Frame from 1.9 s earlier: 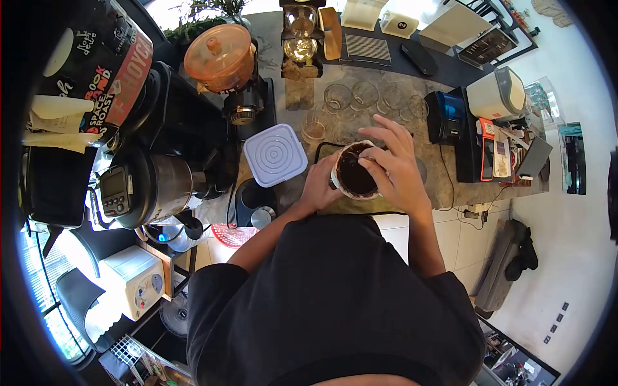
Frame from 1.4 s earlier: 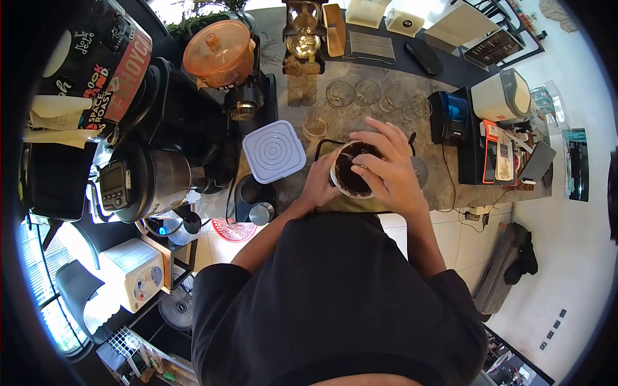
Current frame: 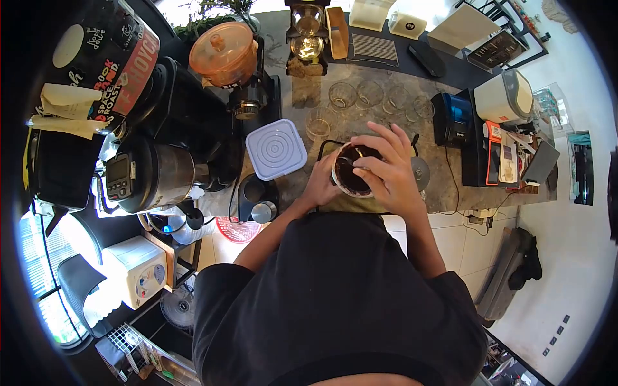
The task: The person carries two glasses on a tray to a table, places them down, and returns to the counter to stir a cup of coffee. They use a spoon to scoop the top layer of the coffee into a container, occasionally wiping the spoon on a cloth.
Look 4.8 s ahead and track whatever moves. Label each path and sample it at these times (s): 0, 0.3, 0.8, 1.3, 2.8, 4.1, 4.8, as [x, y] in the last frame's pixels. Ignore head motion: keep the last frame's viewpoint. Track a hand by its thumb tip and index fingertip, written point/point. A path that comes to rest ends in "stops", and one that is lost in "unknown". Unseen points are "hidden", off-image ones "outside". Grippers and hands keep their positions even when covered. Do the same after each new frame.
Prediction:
metal spoon: [354, 161] [355, 161] [351, 164] [350, 167] [351, 175] [365, 182] [365, 193]
left hand: [355, 183]/[350, 146] [353, 184]/[347, 147] [353, 181]/[348, 145] [354, 183]/[350, 148] [355, 183]/[350, 147] [354, 181]/[336, 151] [344, 181]/[329, 162]

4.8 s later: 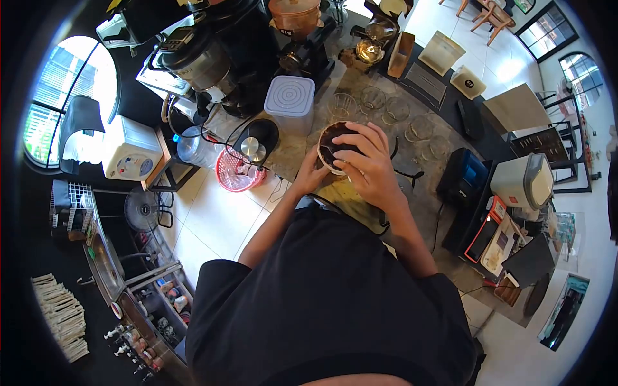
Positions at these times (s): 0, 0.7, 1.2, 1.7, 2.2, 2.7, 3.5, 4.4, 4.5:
metal spoon: [333, 156] [329, 163] [335, 158] [338, 158] [337, 166] [340, 172] [346, 173] [394, 151] [392, 143]
right hand: [339, 163]/[339, 158] [338, 171]/[337, 163] [342, 166]/[341, 161] [344, 167]/[344, 163] [342, 177]/[341, 170] [345, 189]/[345, 181] [353, 187]/[352, 181] [390, 152]/[389, 145] [388, 146]/[386, 140]

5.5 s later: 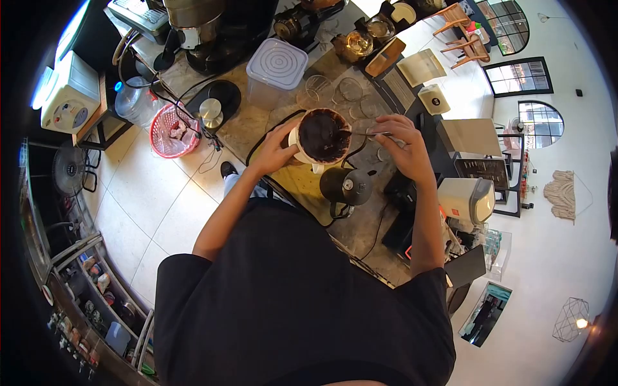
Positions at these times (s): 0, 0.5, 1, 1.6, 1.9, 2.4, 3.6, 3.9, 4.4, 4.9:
metal spoon: [368, 134] [365, 143] [365, 140] [362, 148] [359, 150] [358, 152] [348, 161] [343, 159] [338, 161] [335, 161]
right hand: [375, 140]/[374, 131] [374, 149]/[371, 142] [374, 148]/[371, 141] [370, 155]/[370, 150] [368, 158]/[367, 154] [366, 159]/[366, 155] [349, 168]/[352, 164] [347, 170]/[350, 166] [342, 169]/[344, 167] [337, 170]/[340, 170]

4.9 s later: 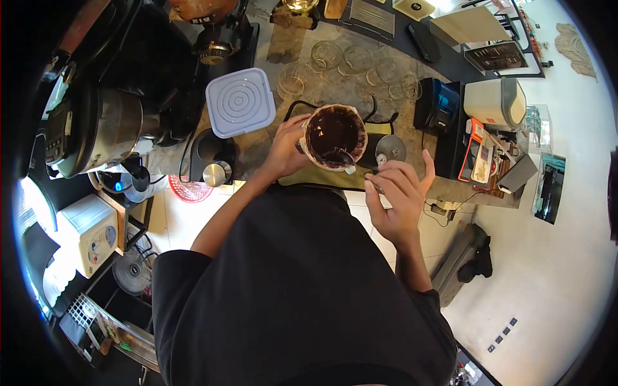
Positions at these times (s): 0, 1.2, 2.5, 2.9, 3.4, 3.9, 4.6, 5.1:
metal spoon: [360, 172] [354, 173] [344, 179] [345, 179] [346, 177] [343, 172] [346, 176] [351, 167]
right hand: [367, 180]/[369, 179] [358, 184]/[360, 182] [347, 190]/[350, 184] [348, 190]/[352, 184] [348, 187]/[354, 183] [346, 183]/[351, 179] [349, 186]/[353, 183] [360, 175]/[360, 175]

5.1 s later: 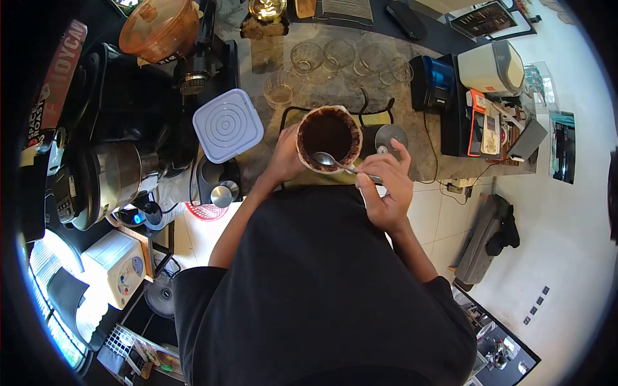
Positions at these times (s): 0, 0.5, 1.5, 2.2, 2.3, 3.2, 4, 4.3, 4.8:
metal spoon: [347, 169] [341, 165] [338, 161] [336, 153] [336, 155] [336, 146] [338, 143] stops
left hand: [322, 157]/[320, 123] [322, 158]/[319, 126] [323, 155]/[320, 129] [321, 154]/[319, 125] [320, 153]/[318, 125] [323, 155]/[320, 129] [322, 153]/[318, 129] [325, 154]/[323, 132] [326, 157]/[326, 136]
right hand: [356, 175]/[357, 176] [350, 171]/[350, 170] [347, 166]/[346, 164] [343, 158]/[343, 157] [343, 161]/[343, 160] [344, 151]/[344, 152] [349, 146]/[348, 149] [345, 143]/[346, 146] [345, 143]/[346, 147]

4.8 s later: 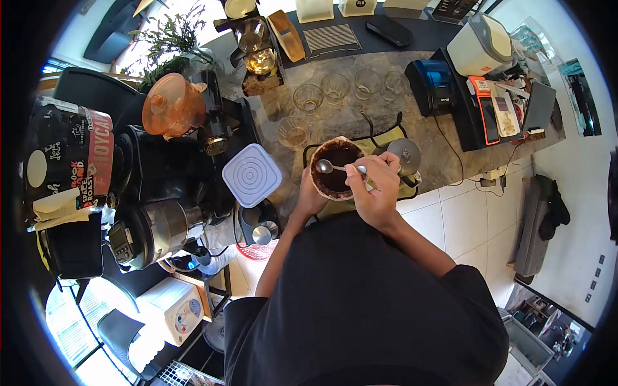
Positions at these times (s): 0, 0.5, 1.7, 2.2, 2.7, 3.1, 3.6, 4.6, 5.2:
metal spoon: [341, 168] [343, 165] [343, 161] [348, 156] [353, 162] [350, 166] [354, 169] [369, 151] [371, 159]
left hand: [345, 185]/[341, 165] [344, 184]/[341, 167] [344, 180]/[342, 163] [343, 178]/[341, 162] [344, 179]/[338, 155] [345, 182]/[333, 161] [351, 177]/[328, 160] [344, 176]/[324, 154] [343, 177]/[332, 159]
right hand: [347, 170]/[350, 173] [353, 165]/[355, 177] [350, 160]/[353, 175] [356, 156]/[358, 170] [358, 161]/[363, 162] [355, 170]/[356, 167] [361, 173]/[359, 169] [376, 150]/[372, 146] [389, 162]/[384, 156]

